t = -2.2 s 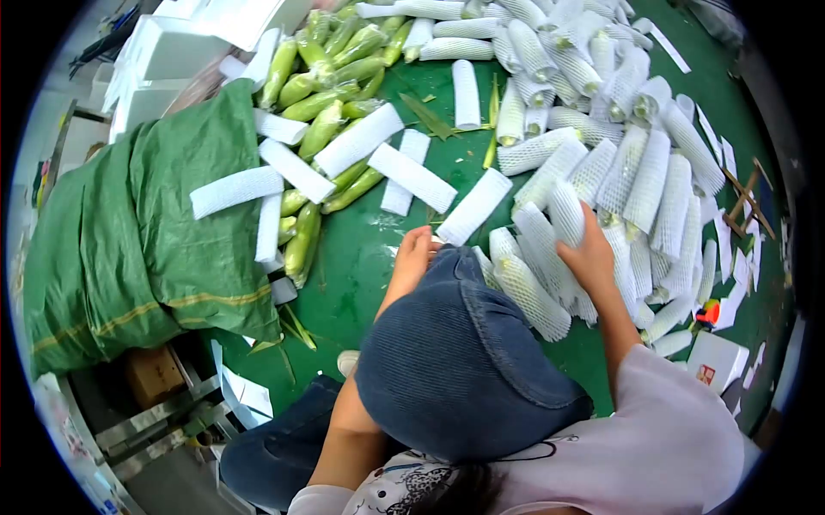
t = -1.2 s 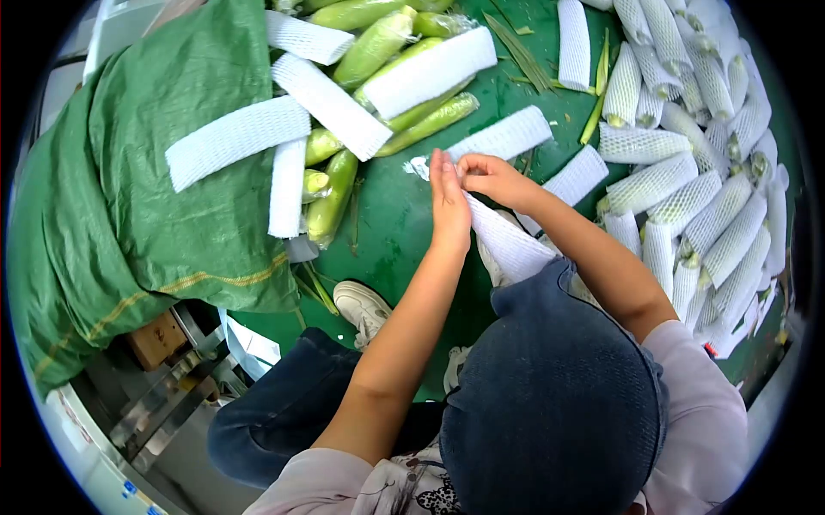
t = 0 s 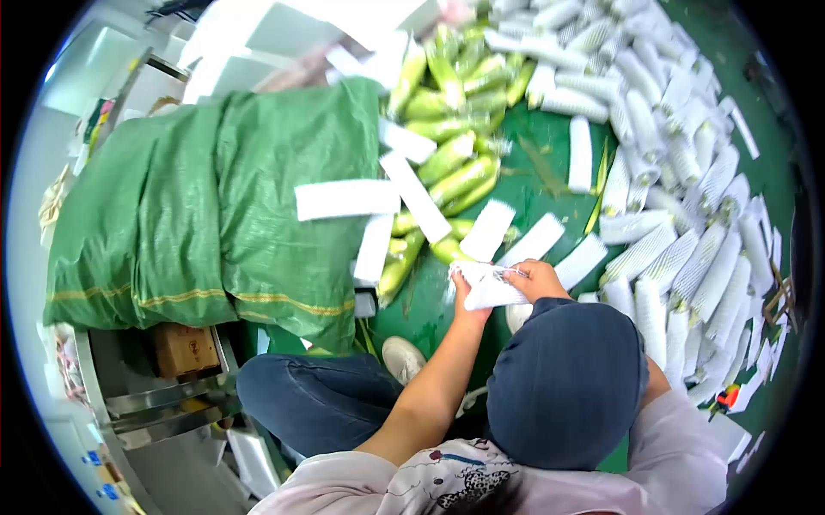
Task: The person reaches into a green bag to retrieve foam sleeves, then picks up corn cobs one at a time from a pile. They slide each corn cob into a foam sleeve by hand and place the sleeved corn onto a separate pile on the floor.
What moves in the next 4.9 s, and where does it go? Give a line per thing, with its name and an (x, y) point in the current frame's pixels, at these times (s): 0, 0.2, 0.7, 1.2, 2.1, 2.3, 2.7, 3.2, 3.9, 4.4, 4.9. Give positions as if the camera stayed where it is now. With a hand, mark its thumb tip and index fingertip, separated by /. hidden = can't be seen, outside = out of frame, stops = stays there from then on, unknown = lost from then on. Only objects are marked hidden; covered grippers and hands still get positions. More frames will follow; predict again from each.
white foam sleeve: (490, 283) (519, 241) outside (518, 420) (680, 310) hidden hidden hidden hidden hidden hidden
green corn cob: (451, 252) (433, 240) (263, 436) (500, 449) (681, 309) hidden hidden hidden hidden hidden hidden
white foam sleeve: (580, 261) (580, 261) (580, 261) (580, 261) (580, 261) (559, 250) (511, 225) (471, 353) (444, 304) (416, 346) (473, 346)
green corn cob: hidden hidden hidden (439, 279) (439, 279) (439, 279) (439, 279) (439, 279) (439, 279) (433, 330) (484, 385)
left hand: (451, 266)/(474, 252) (451, 247)/(459, 226) (308, 497)/(250, 435) (469, 432)/(502, 418) (473, 320)/(481, 319) (477, 319)/(485, 317) (436, 282)/(441, 276) (430, 312)/(434, 303) (432, 314)/(438, 312) (418, 324)/(417, 305) (462, 376)/(492, 370)
right hand: (508, 275)/(510, 272) (534, 216)/(546, 209) outside (501, 398)/(496, 393) (646, 264)/(657, 251) (585, 240)/(594, 240) (532, 189)/(534, 188) (440, 306)/(442, 302) (442, 300)/(435, 294) (428, 342)/(429, 310) (506, 361)/(509, 360)

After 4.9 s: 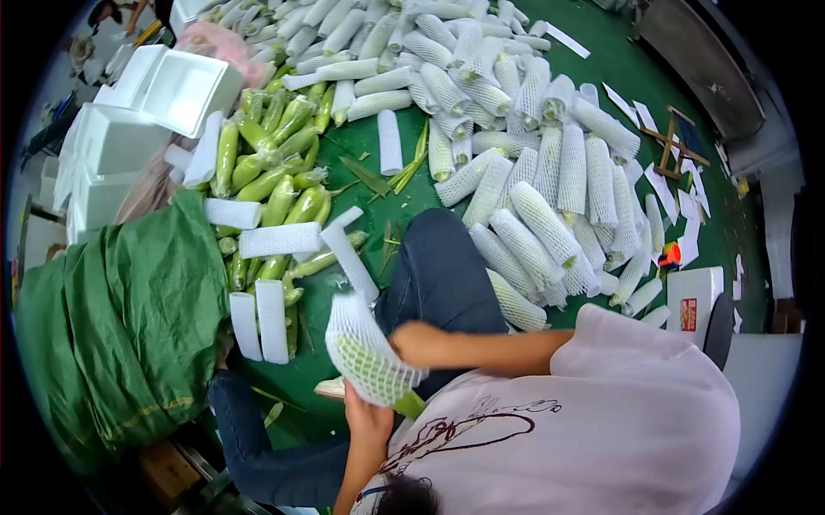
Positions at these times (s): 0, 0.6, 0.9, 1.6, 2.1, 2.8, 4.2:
white foam sleeve: (365, 350) (439, 174) (446, 208) stops
green corn cob: (382, 376) (438, 175) (449, 209) stops
white foam sleeve: (351, 264) (351, 264) (347, 264) (350, 321) (333, 295) (384, 339) (461, 187)
green corn cob: (322, 259) (322, 259) (322, 259) (322, 259) (346, 304) (394, 384) (461, 187)
white foam sleeve: (281, 239) (281, 239) (281, 239) (281, 239) (281, 239) (281, 239) (339, 312)
left hand: (352, 376)/(379, 360) (392, 317)/(401, 302) (340, 319)/(342, 307) (305, 306)/(320, 301) (320, 318)/(322, 317) (348, 366)/(391, 358) (287, 285)/(280, 266)
right hand: (392, 348)/(397, 346) (443, 211)/(447, 169) (326, 244)/(341, 230) (314, 289)/(316, 294) (323, 282)/(320, 268) (347, 310)/(371, 310) (302, 275)/(293, 280)

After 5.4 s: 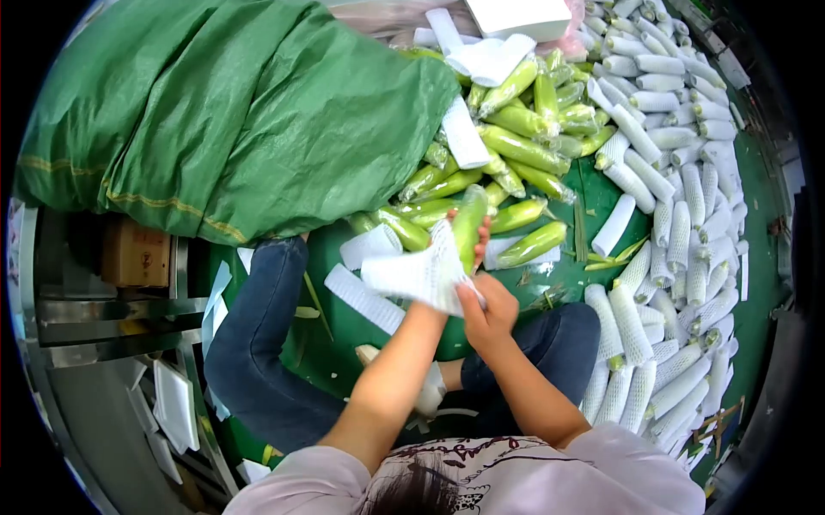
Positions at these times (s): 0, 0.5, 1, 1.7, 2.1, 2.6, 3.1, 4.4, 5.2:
white foam sleeve: (419, 274) (519, 365) (656, 306) (656, 306) (656, 306) (656, 306) (656, 306) hidden hidden
green corn cob: (467, 232) (509, 363) (656, 306) (656, 306) (656, 306) (656, 306) (656, 306) hidden hidden
white foam sleeve: (516, 252) (516, 252) (516, 252) (511, 340) (549, 333) (559, 291) (494, 328) hidden hidden
green corn cob: (531, 243) (531, 243) (531, 243) (531, 243) (531, 243) (533, 292) (532, 339) hidden hidden
white foam sleeve: (614, 224) (614, 224) (614, 224) (614, 224) (614, 224) (614, 224) (614, 224) (490, 346) (420, 277)
left hand: (452, 212)/(478, 207) (526, 314)/(555, 321) (509, 335)/(513, 329) (531, 278)/(522, 246) (534, 291)/(527, 303) (536, 300)/(541, 303) (536, 316)/(541, 309) (473, 284)/(469, 249) (385, 293)/(376, 284)
right hand: (458, 287)/(462, 285) (524, 397)/(535, 360) (609, 281)/(617, 269) (533, 285)/(514, 283) (544, 295)/(536, 297) (573, 274)/(584, 276) (528, 318)/(546, 294) (486, 288)/(465, 280) (415, 288)/(425, 272)

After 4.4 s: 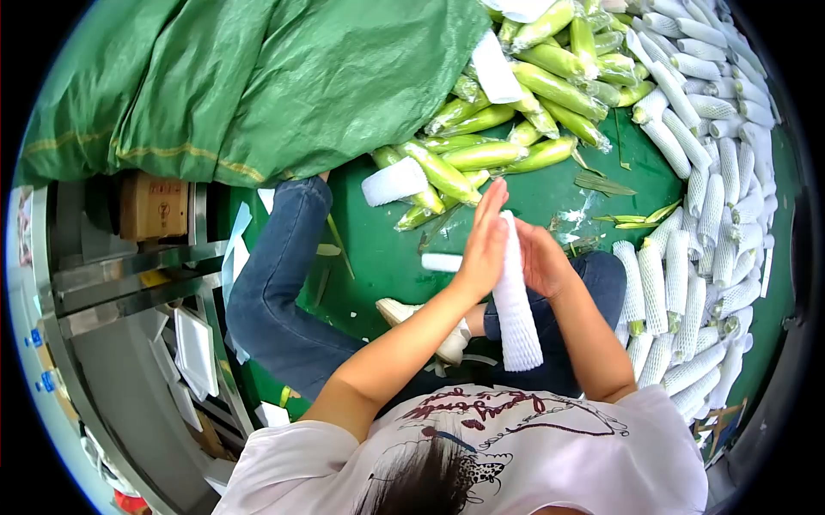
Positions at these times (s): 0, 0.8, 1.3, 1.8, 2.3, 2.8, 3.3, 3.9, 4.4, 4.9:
white foam sleeve: (513, 294) (443, 217) (509, 262) (526, 283) (678, 266) hidden hidden hidden hidden hidden
green corn cob: (441, 174) (441, 174) (491, 354) (534, 296) (677, 270) hidden hidden hidden hidden hidden
white foam sleeve: (394, 182) (394, 182) (394, 182) (394, 182) (406, 170) (460, 282) (415, 192) (495, 254) (486, 339) (619, 316)
green corn cob: hidden hidden (415, 175) (415, 175) (415, 175) (415, 175) (415, 175) (489, 338) (481, 366) (612, 330)
left hand: (501, 224)/(498, 186) (408, 230)/(399, 221) (489, 312)/(519, 327) (515, 349)/(520, 332) (400, 198)/(395, 173) (427, 231)/(446, 225) (377, 211)/(382, 210) (469, 280)/(503, 303) (457, 371)/(480, 372) (397, 160)/(367, 153)
right hand: (514, 230)/(492, 219) (440, 226)/(451, 210) (532, 283)/(536, 269) (553, 328)/(574, 295) (680, 293)/(690, 278) (452, 227)/(455, 227) (409, 190)/(418, 170) (510, 237)/(510, 234) (527, 341)/(529, 306) (609, 330)/(644, 310)

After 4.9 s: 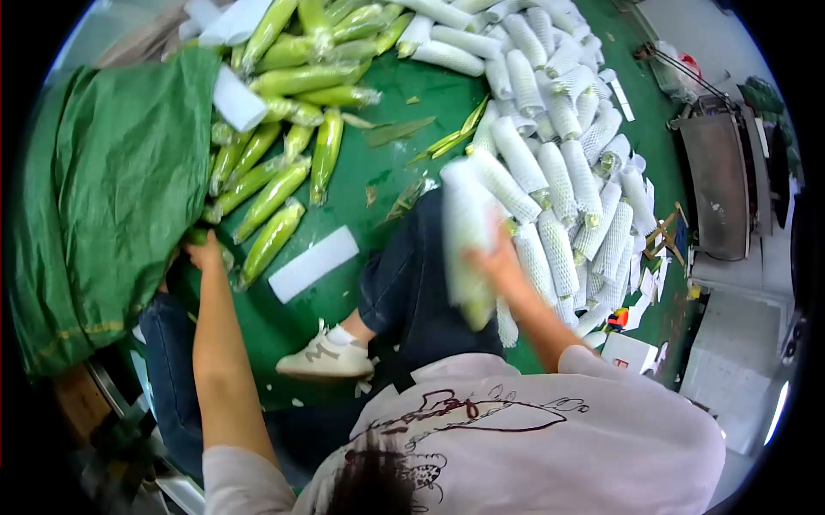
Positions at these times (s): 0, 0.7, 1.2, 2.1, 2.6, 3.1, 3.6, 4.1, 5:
white foam sleeve: (469, 234) (439, 161) stops
green corn cob: (472, 251) (442, 163) stops
white foam sleeve: (313, 264) (343, 246) (351, 318) (316, 252) (323, 308) (476, 203) (540, 225) hidden hidden
green corn cob: (271, 242) (271, 242) (271, 242) (317, 255) (322, 305) (477, 198) (540, 225) hidden hidden
white foam sleeve: (239, 99) (239, 99) (239, 99) (239, 99) (239, 99) (239, 99) (239, 99) (329, 294) (281, 260)
green corn cob: (206, 242) (282, 241) (263, 261) stops
left hand: (211, 232)/(186, 242) (299, 269)/(266, 254) (356, 270)/(358, 243) (306, 274)/(305, 281) (301, 260)/(322, 249) (440, 268)/(455, 269) (312, 261)/(316, 248) (256, 284)/(218, 250) (232, 279)/(238, 272)
right hand: (468, 253)/(494, 211) (351, 234)/(361, 224) (372, 263)/(365, 251) (309, 211)/(314, 206) (346, 269)/(349, 262) (471, 214)/(508, 167) (366, 148)/(367, 120) (240, 265)/(226, 241) (273, 255)/(265, 245)

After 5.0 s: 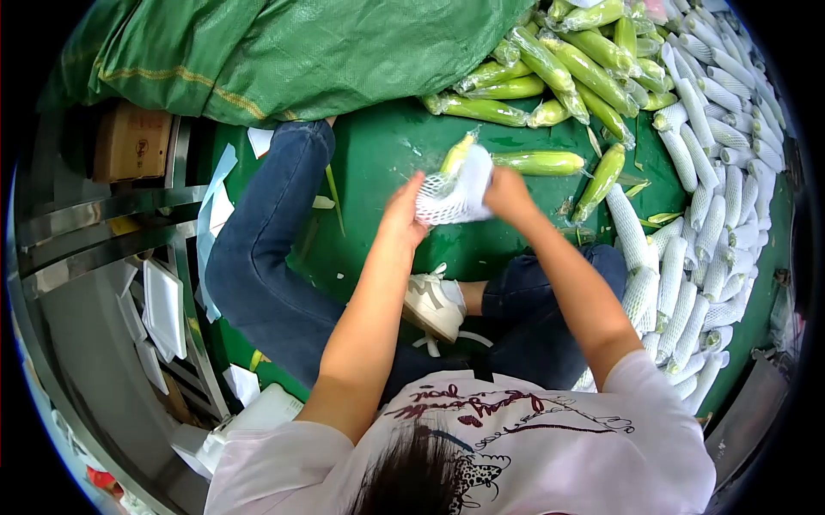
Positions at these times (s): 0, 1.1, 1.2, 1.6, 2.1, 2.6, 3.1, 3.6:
green woven bag: (284, 51) (284, 51) (284, 51) (284, 51) (284, 51) (284, 51) (284, 51) (218, 3)
white foam sleeve: (458, 191) (537, 270) (612, 289) (652, 386) hidden hidden hidden hidden
green corn cob: (456, 157) (579, 301) (643, 315) (659, 395) hidden hidden hidden hidden
left hand: (425, 173)/(431, 171) (571, 287)/(581, 290) (592, 331)/(589, 325) (548, 316)/(552, 308) (488, 308)/(496, 297) (429, 363)/(445, 341) (178, 130)/(155, 156) (186, 92)/(195, 89)
right hand: (475, 186)/(472, 171) (563, 334)/(624, 294) (622, 332)/(653, 307) (648, 374)/(676, 379) (670, 366)/(696, 361) (706, 361)/(720, 365) (704, 194)/(693, 121) (358, 22)/(350, 58)

